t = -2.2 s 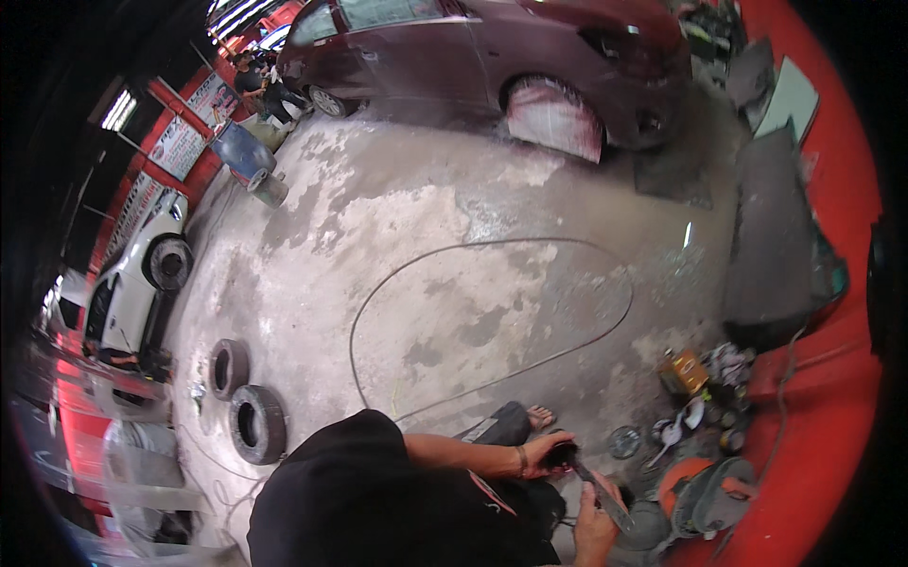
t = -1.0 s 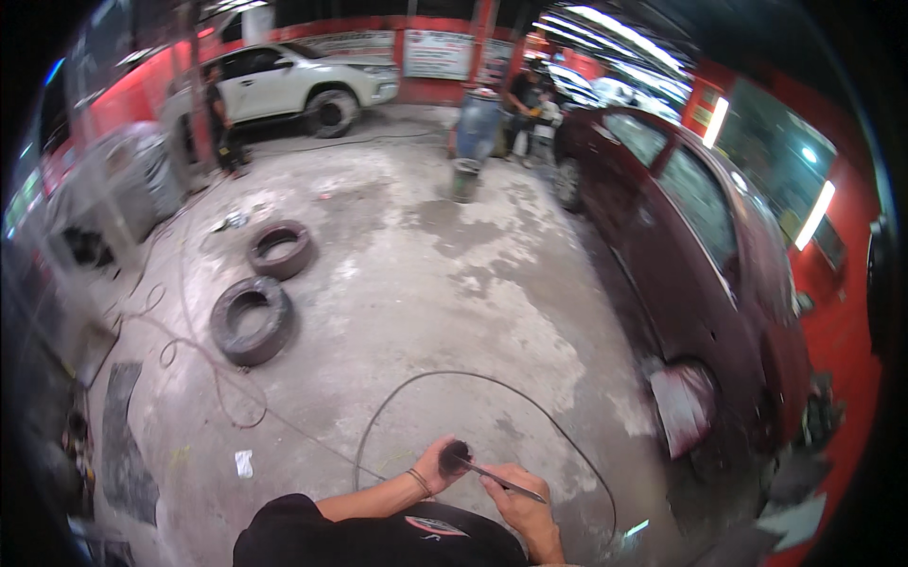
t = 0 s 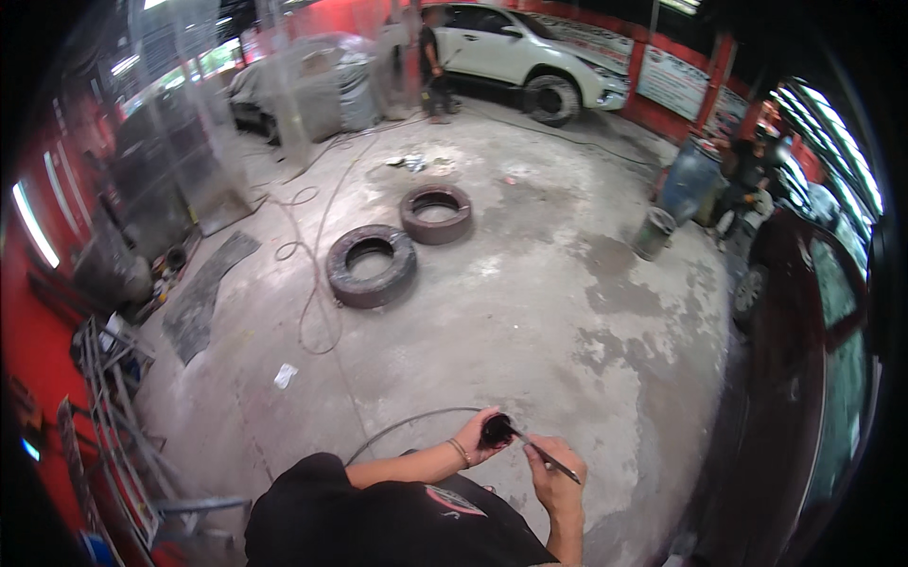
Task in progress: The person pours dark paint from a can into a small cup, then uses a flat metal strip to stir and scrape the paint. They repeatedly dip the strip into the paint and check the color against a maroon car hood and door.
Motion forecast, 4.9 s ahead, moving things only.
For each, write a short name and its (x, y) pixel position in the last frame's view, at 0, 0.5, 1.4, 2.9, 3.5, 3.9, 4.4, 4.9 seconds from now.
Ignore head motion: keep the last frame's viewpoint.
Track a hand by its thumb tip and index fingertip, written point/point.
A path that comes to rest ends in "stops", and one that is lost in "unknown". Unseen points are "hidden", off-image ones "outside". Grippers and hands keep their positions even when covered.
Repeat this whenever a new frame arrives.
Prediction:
small cup of dark paint: (497, 430) (543, 378) (633, 298) (732, 296) (757, 326) (780, 329) (787, 340) (798, 345)
flat metal stirring strip: (545, 454) (586, 387) (666, 286) (754, 285) (777, 308) (794, 315) (796, 335) (804, 340)
left hand: (495, 407)/(505, 420) (542, 360)/(548, 370) (637, 285)/(638, 295) (738, 292)/(737, 298) (764, 326)/(762, 330) (787, 328)/(785, 333) (791, 335)/(791, 341) (800, 336)/(800, 345)
right hand: (529, 451)/(533, 440) (580, 383)/(581, 372) (664, 291)/(666, 284) (750, 282)/(755, 280) (776, 307)/(779, 307) (793, 312)/(795, 316) (797, 330)/(794, 337) (805, 339)/(803, 343)

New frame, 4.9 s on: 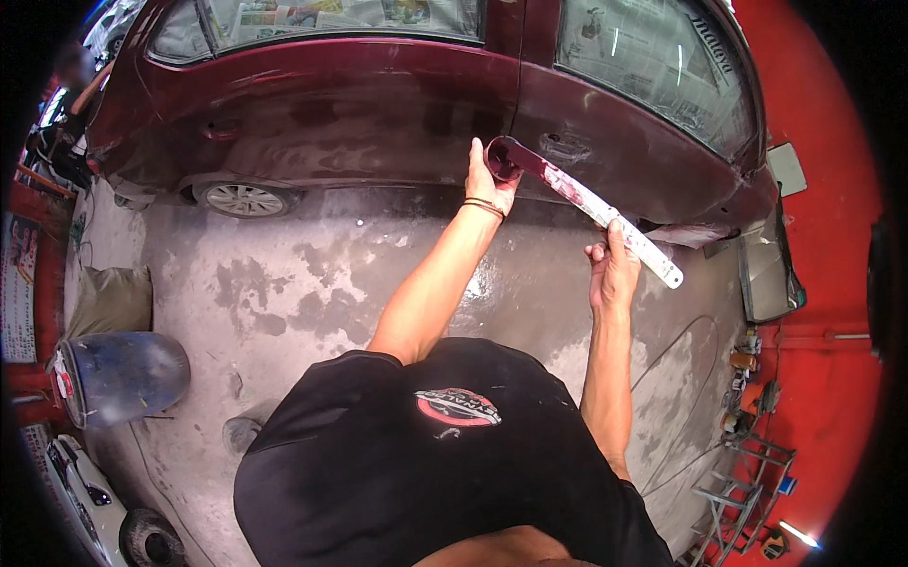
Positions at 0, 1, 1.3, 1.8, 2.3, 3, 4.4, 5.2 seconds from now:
small cup of dark paint: (504, 157) (504, 179) (497, 210) (477, 244) (465, 251) (464, 264) (461, 202) (462, 219)
flat metal stirring strip: (593, 207) (598, 184) (544, 225) (528, 233) (513, 242) (511, 253) (544, 226) (552, 237)
left hand: (470, 139)/(494, 142) (475, 160)/(495, 163) (473, 191)/(492, 194) (456, 223)/(475, 227) (448, 231)/(461, 237) (448, 242)/(464, 247) (435, 186)/(451, 189) (436, 202)/(456, 204)
right hand: (616, 224)/(609, 220) (586, 185)/(583, 183) (523, 225)/(520, 212) (509, 240)/(506, 229) (496, 248)/(492, 237) (499, 258)/(498, 249) (569, 231)/(563, 232) (555, 237)/(550, 236)

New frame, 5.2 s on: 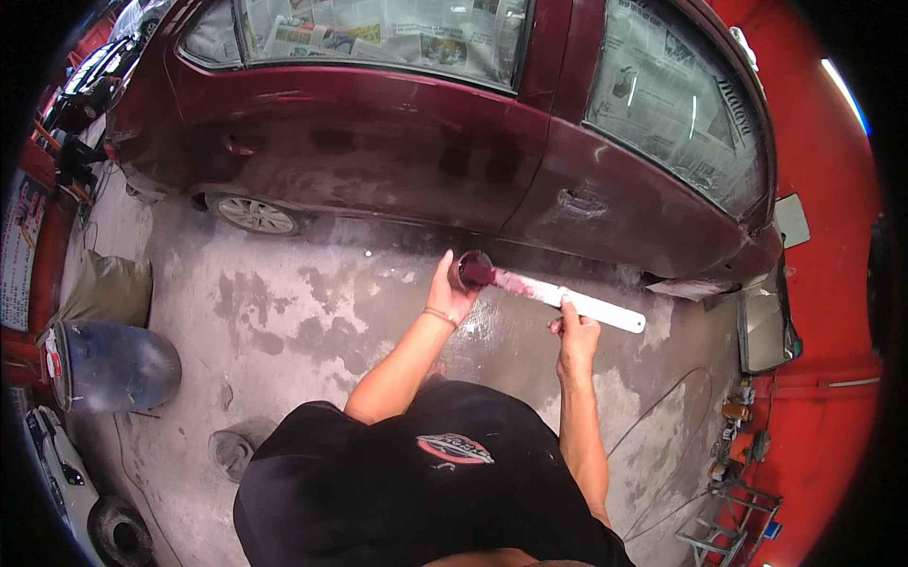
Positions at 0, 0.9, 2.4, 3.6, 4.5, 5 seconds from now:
small cup of dark paint: (472, 271) (517, 360) (688, 488) (732, 498) (751, 499) (752, 494)
flat metal stirring strip: (560, 298) (584, 380) (704, 525) (739, 522) (757, 515) (760, 516)
left hand: (449, 251)/(468, 254) (513, 334)/(526, 346) (699, 477)/(694, 486) (737, 492)/(736, 498) (755, 495)/(751, 500) (757, 486)/(754, 492)
right hand: (564, 299)/(559, 296) (575, 380)/(575, 370) (709, 517)/(710, 514) (743, 517)/(743, 515) (754, 518)/(757, 514) (763, 511)/(763, 508)

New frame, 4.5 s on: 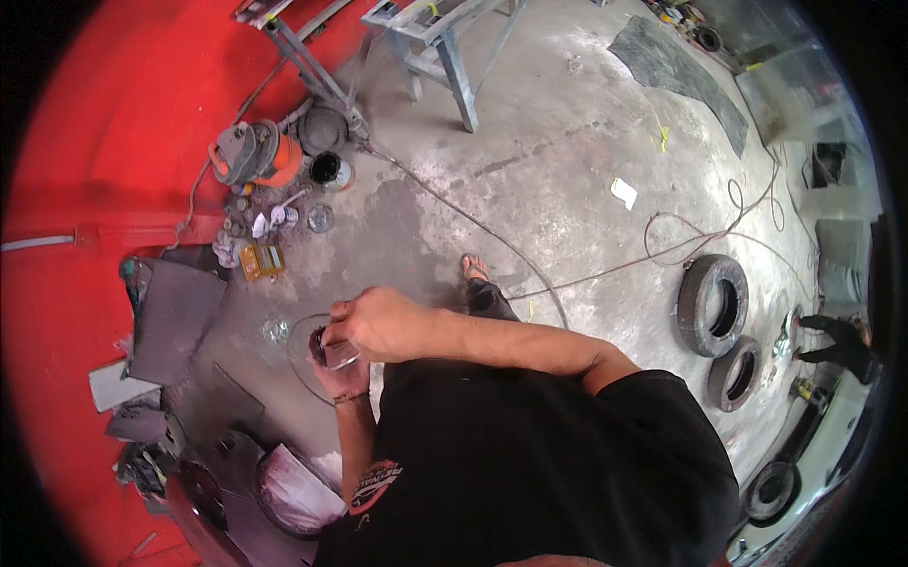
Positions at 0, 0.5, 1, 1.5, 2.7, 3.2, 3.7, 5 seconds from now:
small cup of dark paint: (332, 349) (313, 299) (277, 244) (279, 244) (323, 194) (312, 176) (318, 187) (318, 196)
flat metal stirring strip: (340, 353) (314, 261) (251, 211) (247, 210) (295, 140) (314, 121) (318, 141) (291, 176)
left hand: (314, 339)/(329, 325) (291, 302)/(301, 290) (254, 255)/(264, 237) (259, 256)/(268, 235) (303, 198)/(315, 183) (322, 205)/(339, 196) (331, 186)/(306, 182) (328, 193)/(310, 190)
right hand: (354, 349)/(336, 342) (295, 286)/(294, 280) (244, 237)/(244, 232) (243, 232)/(244, 228) (292, 179)/(290, 180) (311, 158)/(311, 160) (314, 174)/(312, 174) (300, 188)/(295, 189)

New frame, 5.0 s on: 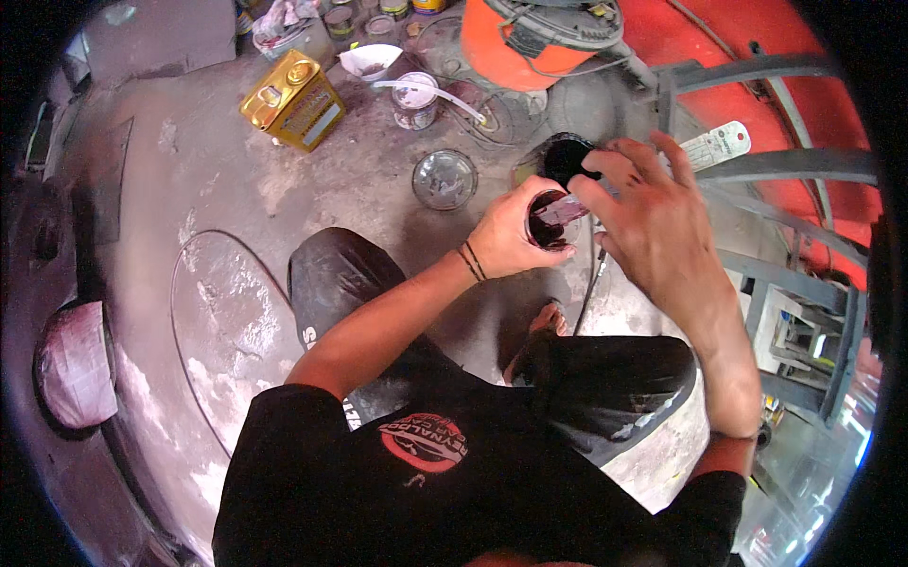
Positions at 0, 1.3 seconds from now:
flat metal stirring strip: (645, 173) (684, 206)
left hand: (568, 252)/(557, 191) (547, 291)/(580, 246)
right hand: (607, 212)/(599, 191) (686, 236)/(661, 189)

